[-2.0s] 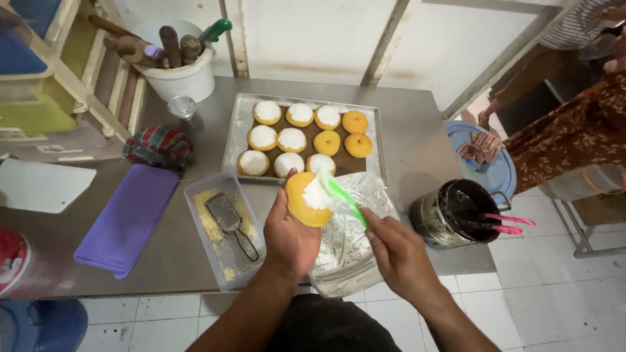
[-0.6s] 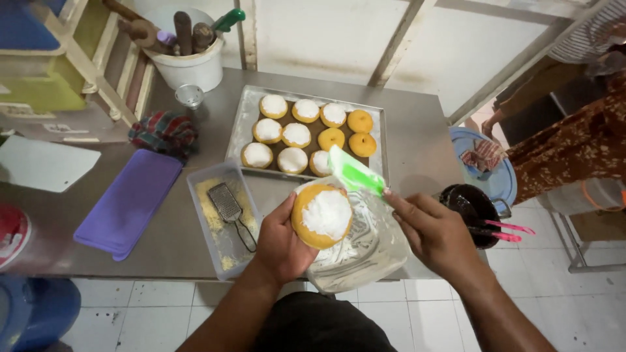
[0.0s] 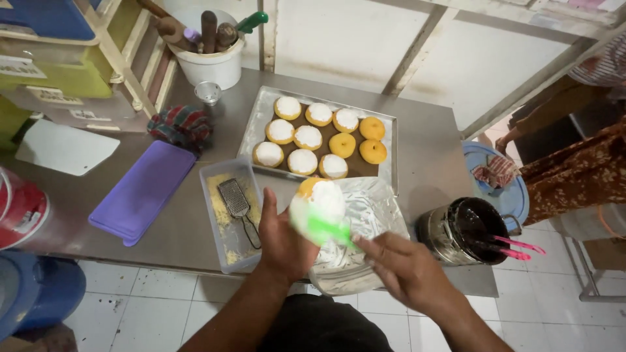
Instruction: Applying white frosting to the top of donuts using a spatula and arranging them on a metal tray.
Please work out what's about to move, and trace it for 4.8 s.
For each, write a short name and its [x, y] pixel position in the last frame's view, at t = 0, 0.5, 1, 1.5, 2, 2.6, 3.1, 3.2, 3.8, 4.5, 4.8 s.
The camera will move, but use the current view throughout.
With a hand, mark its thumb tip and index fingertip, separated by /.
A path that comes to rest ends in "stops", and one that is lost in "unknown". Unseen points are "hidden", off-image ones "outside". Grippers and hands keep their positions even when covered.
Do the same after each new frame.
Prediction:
green spatula: [328, 228] [341, 201] [325, 231] [319, 233] [334, 217] [349, 203] [353, 194] [356, 186] [350, 193] [330, 216] [342, 228]
yellow donut: [319, 202] [320, 210] [318, 200] [311, 195] [310, 194] [311, 198] [309, 200] [311, 201] [312, 202] [305, 199] [305, 203]
left hand: [268, 189]/[323, 178] [270, 191]/[320, 179] [263, 193]/[314, 179] [252, 197]/[302, 170] [285, 190]/[304, 174] [287, 193]/[303, 173] [282, 193]/[303, 172] [279, 193]/[305, 173] [281, 192]/[308, 175] [250, 193]/[293, 168] [256, 192]/[298, 172]
right hand: [373, 259]/[358, 234] [375, 247]/[367, 223] [364, 262]/[355, 240] [358, 265]/[349, 246] [360, 254]/[357, 236] [380, 244]/[378, 222] [382, 236]/[380, 215] [383, 231]/[381, 211] [377, 236]/[373, 214] [368, 255]/[357, 234] [387, 256]/[373, 240]

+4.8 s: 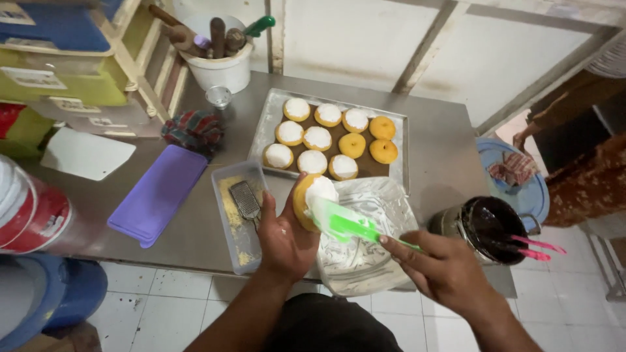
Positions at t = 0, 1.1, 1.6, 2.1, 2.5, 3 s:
green spatula: [352, 227] [360, 209] [364, 205] [361, 206] [328, 208] [359, 209]
left hand: [266, 192]/[308, 172] [263, 195]/[314, 172] [260, 196]/[310, 177] [264, 200]/[316, 181] [259, 212]/[298, 178] [272, 205]/[315, 174]
right hand: [399, 256]/[384, 239] [390, 253]/[383, 232] [392, 253]/[388, 231] [395, 248]/[390, 228] [360, 254]/[353, 231] [391, 256]/[387, 235]

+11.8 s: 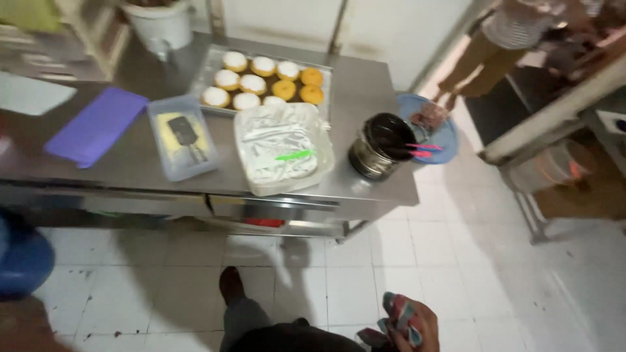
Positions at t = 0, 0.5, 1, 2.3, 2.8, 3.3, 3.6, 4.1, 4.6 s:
yellow donut: [311, 95] [311, 95] [311, 95] [311, 95] [312, 91] [308, 78] [215, 143] [201, 170] [190, 192]
red and green plaid cloth: [399, 321] [291, 249] [125, 163] [90, 126] stops
right hand: [391, 324]/[404, 303] [319, 250]/[298, 245] [97, 154]/[101, 140] [321, 67]/[333, 50] [305, 100]/[320, 83] [302, 91]/[321, 72] [213, 152]/[224, 128] [304, 144]/[300, 128] [304, 163]/[295, 154]

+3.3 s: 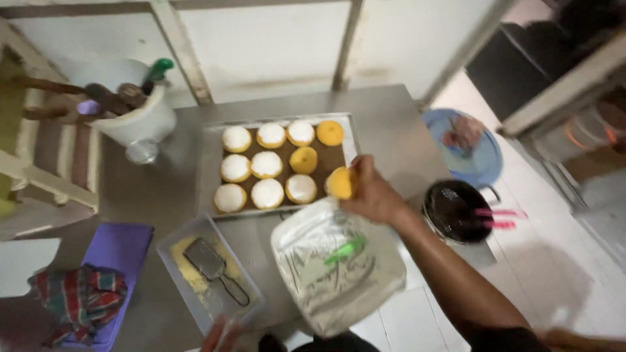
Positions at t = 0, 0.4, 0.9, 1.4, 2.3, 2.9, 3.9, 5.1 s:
green spatula: [342, 252] [342, 252] [342, 252] [327, 256] [319, 260] [315, 264] [314, 254] [326, 233]
yellow donut: [341, 183] outside outside outside outside outside [254, 321] [234, 324]
left hand: [222, 342]/[223, 320] [239, 342]/[263, 337] unknown
right hand: [338, 205]/[353, 168] outside/[274, 350] [356, 273]/[345, 249] [341, 251]/[328, 242] [332, 245]/[322, 250] [329, 261]/[323, 258] [326, 249]/[329, 253] [339, 234]/[334, 234]

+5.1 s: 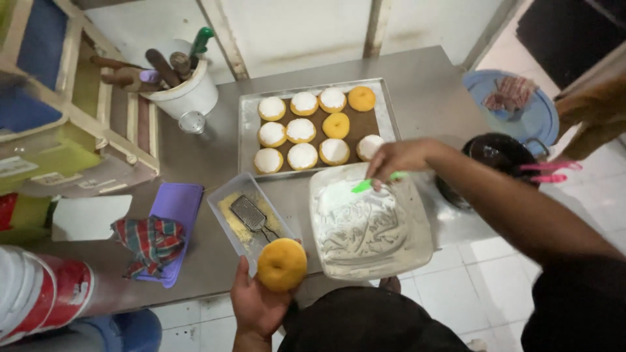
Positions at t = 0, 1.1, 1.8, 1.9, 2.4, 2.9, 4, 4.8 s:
green spatula: [364, 185] [376, 197] [341, 221] [340, 223] [342, 210] [326, 209] [335, 226] [320, 234]
yellow donut: [282, 264] [299, 210] [299, 262] [301, 262] [298, 260] [291, 211] [311, 208] [302, 205]
left hand: [244, 256]/[279, 240] [267, 209]/[288, 189] [273, 261]/[291, 245] [274, 260]/[291, 245] [272, 256]/[286, 243] [261, 210]/[286, 186] [280, 212]/[300, 192] [250, 224]/[292, 188]
right hand: [376, 185]/[372, 187] [410, 225]/[398, 198] [361, 229]/[352, 218] [357, 233]/[351, 222] [371, 221]/[359, 204] [369, 231]/[348, 210] [374, 253]/[364, 220] [367, 256]/[349, 235]

